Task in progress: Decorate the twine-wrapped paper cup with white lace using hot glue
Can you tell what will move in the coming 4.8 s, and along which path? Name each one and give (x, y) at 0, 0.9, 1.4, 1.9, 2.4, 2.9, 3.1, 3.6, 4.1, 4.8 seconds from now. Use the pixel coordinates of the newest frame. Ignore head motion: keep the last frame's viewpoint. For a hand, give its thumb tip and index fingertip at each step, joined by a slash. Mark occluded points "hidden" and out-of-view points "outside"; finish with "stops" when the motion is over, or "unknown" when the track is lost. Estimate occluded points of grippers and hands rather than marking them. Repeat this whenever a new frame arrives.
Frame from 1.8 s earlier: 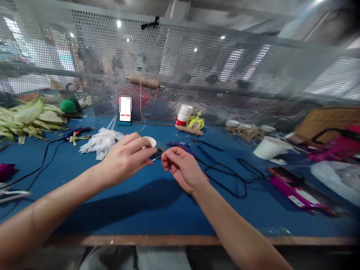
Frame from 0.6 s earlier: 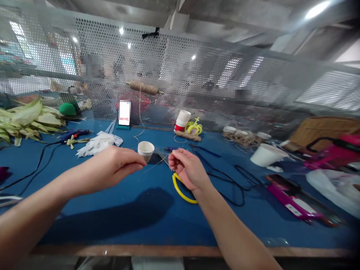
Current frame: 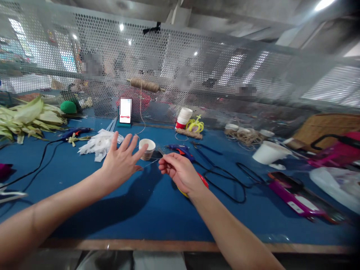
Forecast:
thin silver wire strands: (155, 160) (154, 166) (155, 162) (153, 162) (152, 167) (157, 158) (152, 167) (153, 161) (154, 162) (152, 171)
left hand: (140, 164)/(148, 146) (148, 166)/(152, 164) (148, 164)/(154, 162) (150, 163)/(154, 161) (152, 164)/(146, 165) (143, 159)/(148, 153) (150, 167)/(151, 163) (150, 161)/(150, 164) (151, 168)/(153, 167) (152, 169)/(151, 170)
right hand: (162, 155)/(165, 160) (158, 162)/(155, 168) (159, 158)/(155, 165) (160, 158)/(155, 164) (161, 167)/(154, 172) (164, 155)/(161, 163) (160, 160)/(156, 169) (160, 158)/(155, 166) (158, 158)/(156, 165) (156, 160)/(158, 166)

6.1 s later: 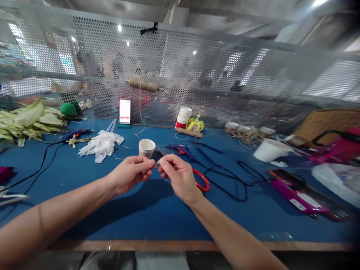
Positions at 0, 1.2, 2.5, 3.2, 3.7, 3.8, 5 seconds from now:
thin silver wire strands: (156, 163) (157, 162) (157, 163) (162, 156) (158, 161) stops
left hand: (156, 162)/(153, 170) (154, 170)/(154, 164) (150, 169)/(154, 167) (143, 156)/(148, 147) (150, 169)/(154, 164) (152, 165)/(153, 163) (149, 163)/(150, 165)
right hand: (161, 161)/(160, 166) (160, 156)/(161, 164) (160, 157)/(162, 165) (169, 151)/(171, 157) (162, 155)/(164, 162) stops

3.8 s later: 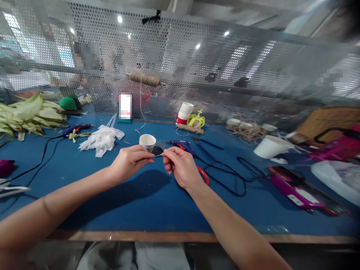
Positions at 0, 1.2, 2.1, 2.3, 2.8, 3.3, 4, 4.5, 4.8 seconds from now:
thin silver wire strands: (158, 156) (157, 156) (158, 156) (156, 157) (155, 163) (158, 156) stops
right hand: (164, 149)/(165, 156) (163, 150)/(163, 156) (162, 149)/(163, 155) (161, 151)/(161, 156) (161, 155)/(160, 162) (161, 151)/(161, 156) (160, 155)/(162, 157) (160, 153)/(161, 155) (156, 154)/(158, 159)

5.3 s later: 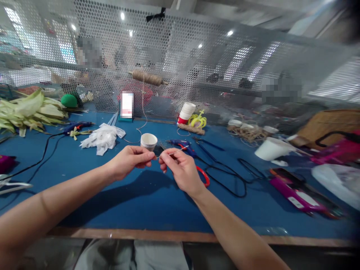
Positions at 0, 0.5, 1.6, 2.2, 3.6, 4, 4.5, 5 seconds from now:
left hand: (156, 155)/(154, 161) (147, 149)/(152, 145) (154, 155)/(153, 157) (150, 157)/(156, 153) (154, 155)/(154, 160) (150, 160)/(156, 161) (153, 156)/(153, 158) (151, 161)/(156, 162)
right hand: (163, 155)/(161, 159) (167, 148)/(169, 153) (163, 152)/(163, 157) (164, 149)/(166, 154) (163, 153)/(162, 158) stops

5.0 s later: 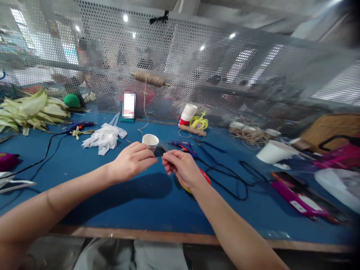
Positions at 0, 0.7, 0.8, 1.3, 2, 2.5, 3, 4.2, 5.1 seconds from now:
left hand: (153, 162)/(157, 162) (151, 158)/(158, 158) (150, 159)/(158, 158) (154, 155)/(153, 157) (150, 160)/(157, 159) (153, 153)/(152, 157) (148, 157)/(153, 158) (156, 156)/(151, 160) (153, 156)/(154, 155)

